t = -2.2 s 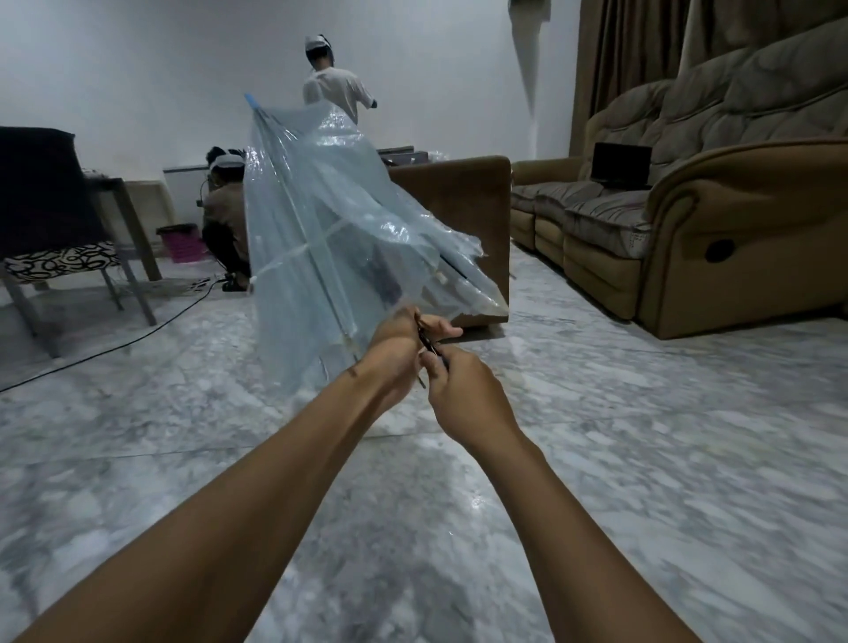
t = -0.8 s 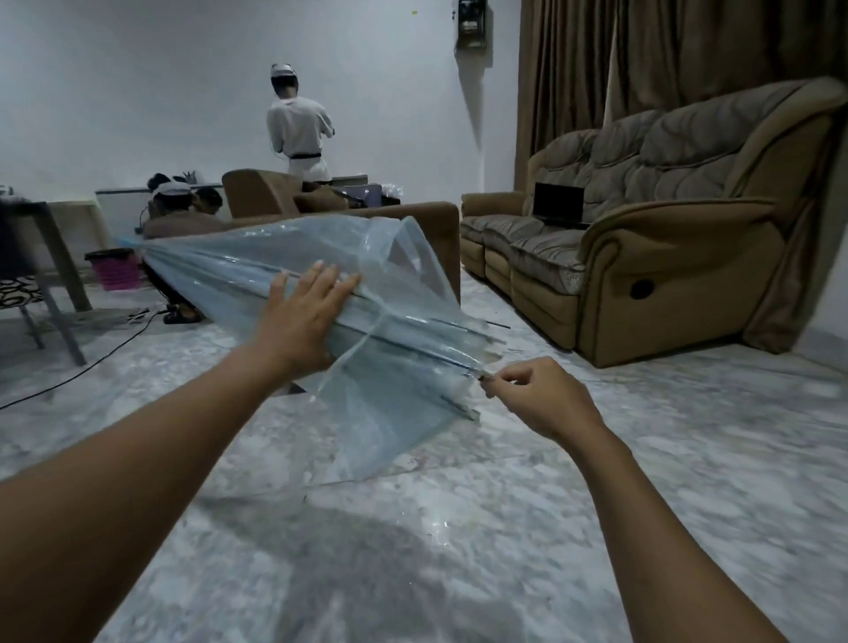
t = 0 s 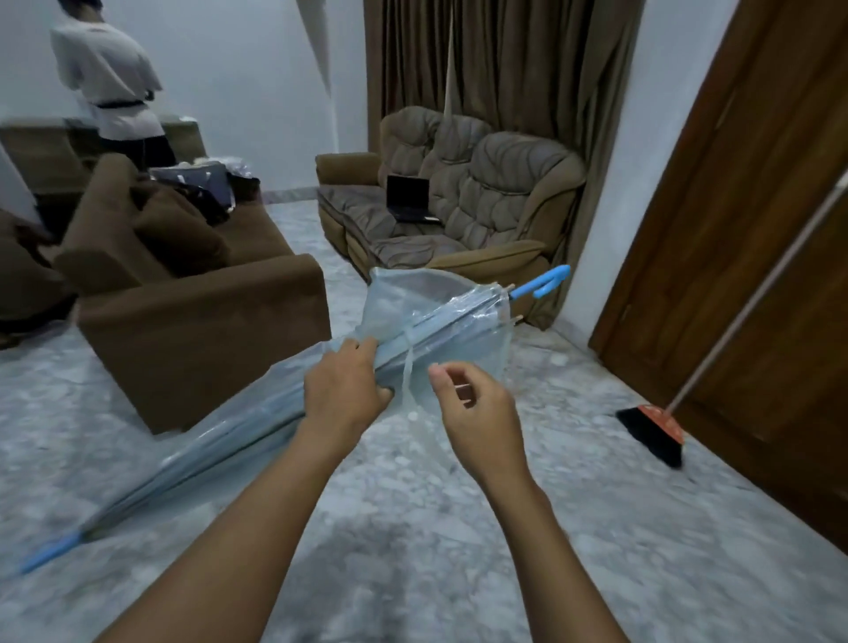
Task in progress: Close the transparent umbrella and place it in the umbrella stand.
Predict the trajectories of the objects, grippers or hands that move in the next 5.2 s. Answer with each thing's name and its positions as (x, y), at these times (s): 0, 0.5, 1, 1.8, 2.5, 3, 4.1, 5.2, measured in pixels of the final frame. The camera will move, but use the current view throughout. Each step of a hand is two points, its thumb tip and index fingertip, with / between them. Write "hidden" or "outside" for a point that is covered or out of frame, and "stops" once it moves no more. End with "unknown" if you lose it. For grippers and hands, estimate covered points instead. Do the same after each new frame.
transparent light blue umbrella: (325, 395) (373, 373) (501, 400) (738, 356) (791, 365) outside outside outside
left hand: (390, 381)/(375, 353) (437, 378)/(419, 339) (528, 370)/(513, 345) (766, 319)/(748, 304) (805, 307)/(823, 317) outside outside outside
right hand: (433, 366)/(431, 379) (482, 363)/(451, 371) (586, 398)/(578, 426) (844, 351)/(820, 356) (834, 310)/(805, 311) outside outside outside

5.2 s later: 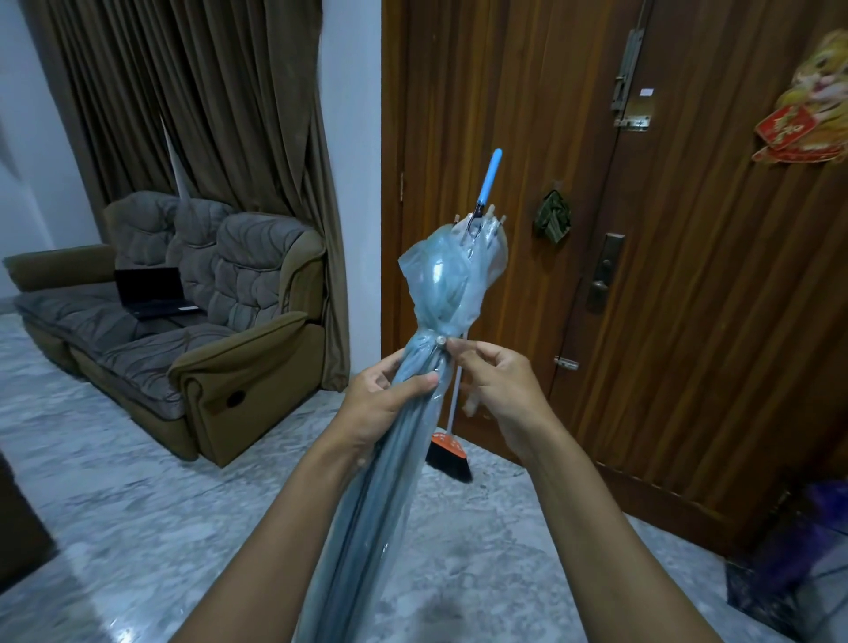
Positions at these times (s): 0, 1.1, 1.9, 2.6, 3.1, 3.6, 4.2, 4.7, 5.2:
transparent light blue umbrella: (404, 422) (433, 401) (477, 388) (453, 406) (473, 430) (459, 413) (466, 434) (453, 439) (456, 441)
left hand: (438, 378)/(433, 350) (466, 374)/(456, 327) (491, 369)/(486, 326) (481, 389)/(471, 337) (484, 386)/(475, 346) (487, 401)/(467, 334) (488, 400)/(484, 363) (496, 404)/(475, 348) (491, 405)/(478, 361)
right hand: (449, 341)/(440, 348) (485, 345)/(471, 338) (507, 336)/(507, 349) (510, 353)/(497, 348) (502, 355)/(500, 365) (495, 355)/(488, 354) (501, 366)/(503, 373) (497, 368)/(491, 367) (502, 368)/(495, 368)

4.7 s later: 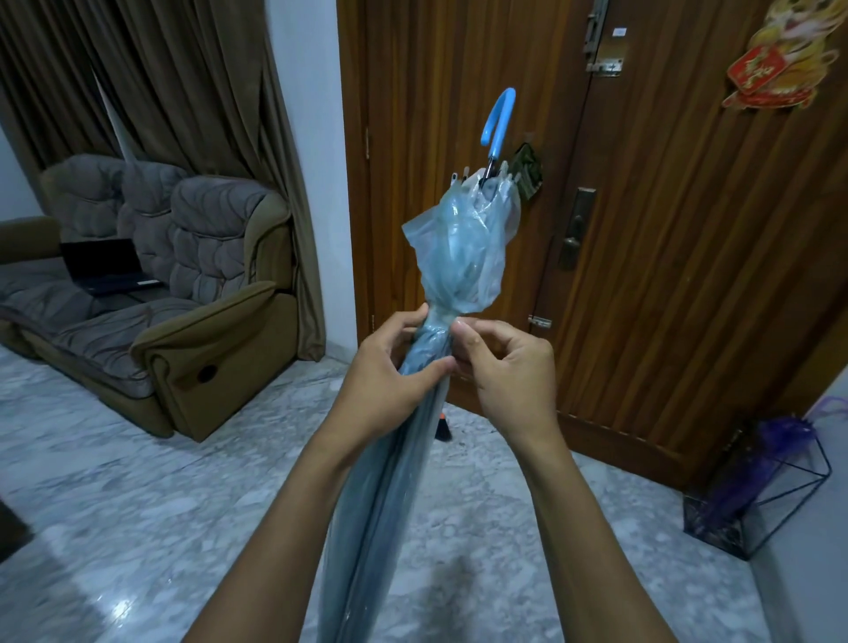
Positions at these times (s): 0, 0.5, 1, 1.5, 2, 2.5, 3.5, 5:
transparent light blue umbrella: (413, 398) (415, 400) (428, 405) (457, 407) (554, 389) (644, 362) (835, 331) (837, 392)
left hand: (456, 360)/(434, 304) (451, 361)/(438, 317) (468, 365)/(456, 317) (490, 369)/(483, 323) (576, 361)/(578, 326) (659, 311)/(647, 315) outside outside/(846, 377)
right hand: (457, 323)/(451, 322) (461, 323)/(455, 323) (484, 325)/(469, 328) (502, 332)/(486, 317) (586, 328)/(583, 312) (668, 328)/(671, 319) outside outside

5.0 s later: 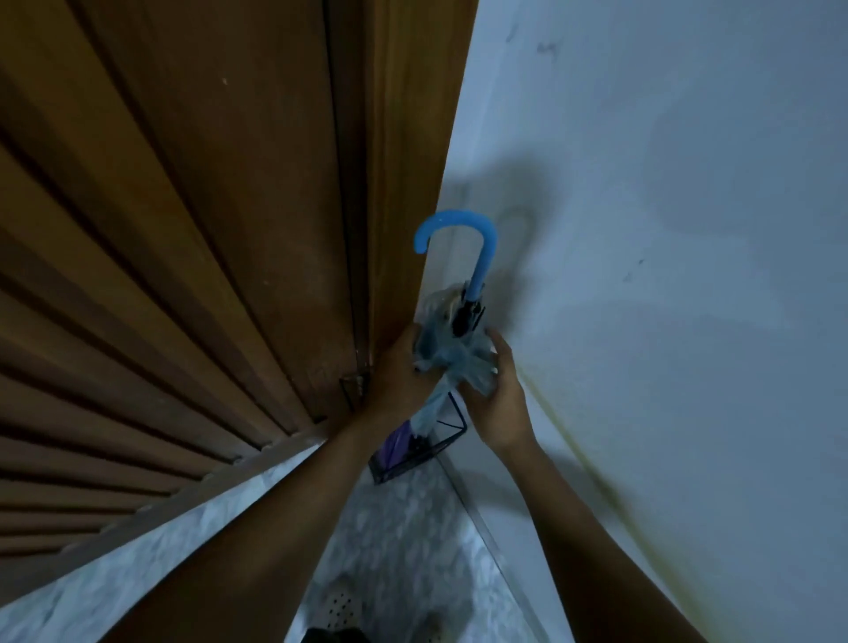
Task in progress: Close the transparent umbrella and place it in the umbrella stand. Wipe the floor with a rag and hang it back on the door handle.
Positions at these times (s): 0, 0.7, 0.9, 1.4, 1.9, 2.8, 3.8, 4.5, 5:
transparent light blue umbrella: (437, 391) (430, 419) (429, 422) (432, 424) (428, 436) stops
left hand: (457, 360)/(435, 333) (428, 415)/(433, 401) (426, 419)/(430, 410) (423, 423)/(418, 390) (394, 410)/(389, 396) unknown
right hand: (462, 386)/(489, 337) (438, 407)/(446, 396) (445, 414)/(444, 412) (450, 414)/(448, 411) (442, 402)/(440, 395) unknown

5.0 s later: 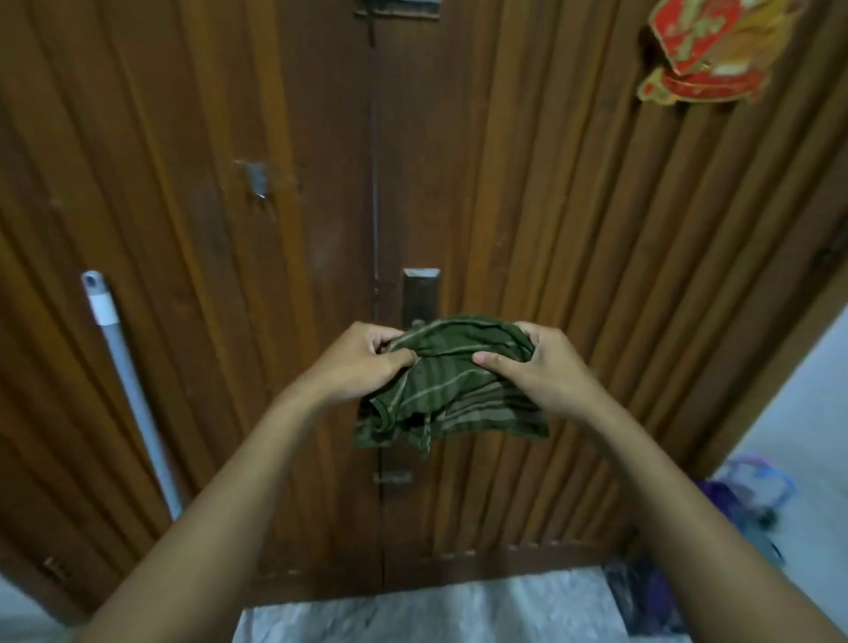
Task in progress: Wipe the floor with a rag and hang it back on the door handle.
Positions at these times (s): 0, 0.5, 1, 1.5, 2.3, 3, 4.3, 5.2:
green striped rag: (450, 381) (835, 546) outside outside outside outside outside outside
left hand: (420, 349)/(428, 359) (771, 462)/(780, 484) outside/(841, 497) (840, 577)/(835, 570) outside outside outside outside
right hand: (474, 356)/(480, 345) (828, 488)/(781, 483) outside outside/(841, 569) outside outside/(687, 640) outside/(674, 640) outside

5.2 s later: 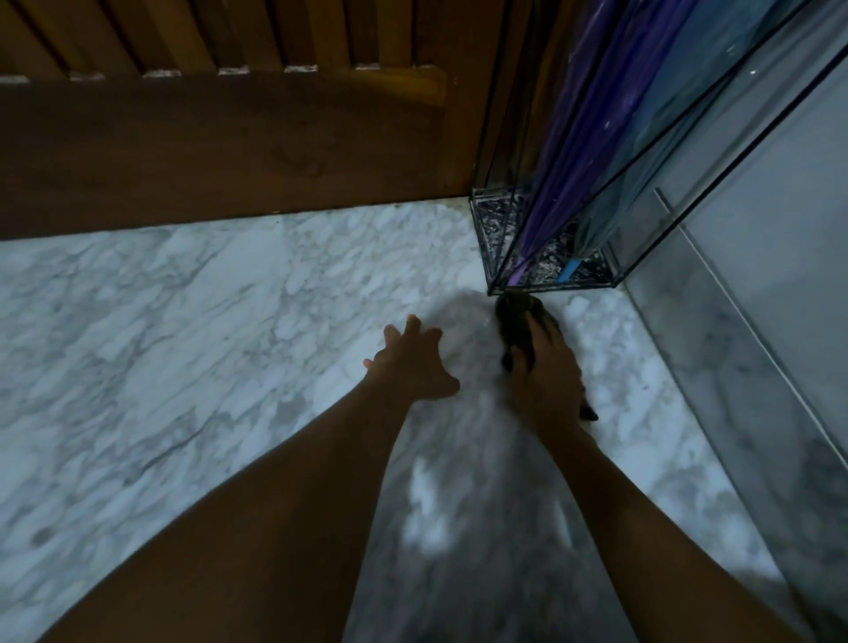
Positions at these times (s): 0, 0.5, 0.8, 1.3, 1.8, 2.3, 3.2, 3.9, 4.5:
green striped rag: (526, 338) (461, 314) (424, 245) (392, 224) (403, 247) (477, 328) (455, 360) hidden hidden
left hand: (458, 387)/(438, 331) (392, 317)/(357, 270) (392, 322)/(357, 265) (394, 321)/(360, 264) (393, 323)/(360, 266) (443, 334)/(424, 310) (440, 341)/(419, 325) unknown
right hand: (517, 351)/(531, 315) (449, 333)/(464, 297) (425, 261)/(429, 228) (397, 240)/(399, 207) (413, 268)/(409, 231) (489, 355)/(482, 318) (466, 371)/(454, 348) unknown

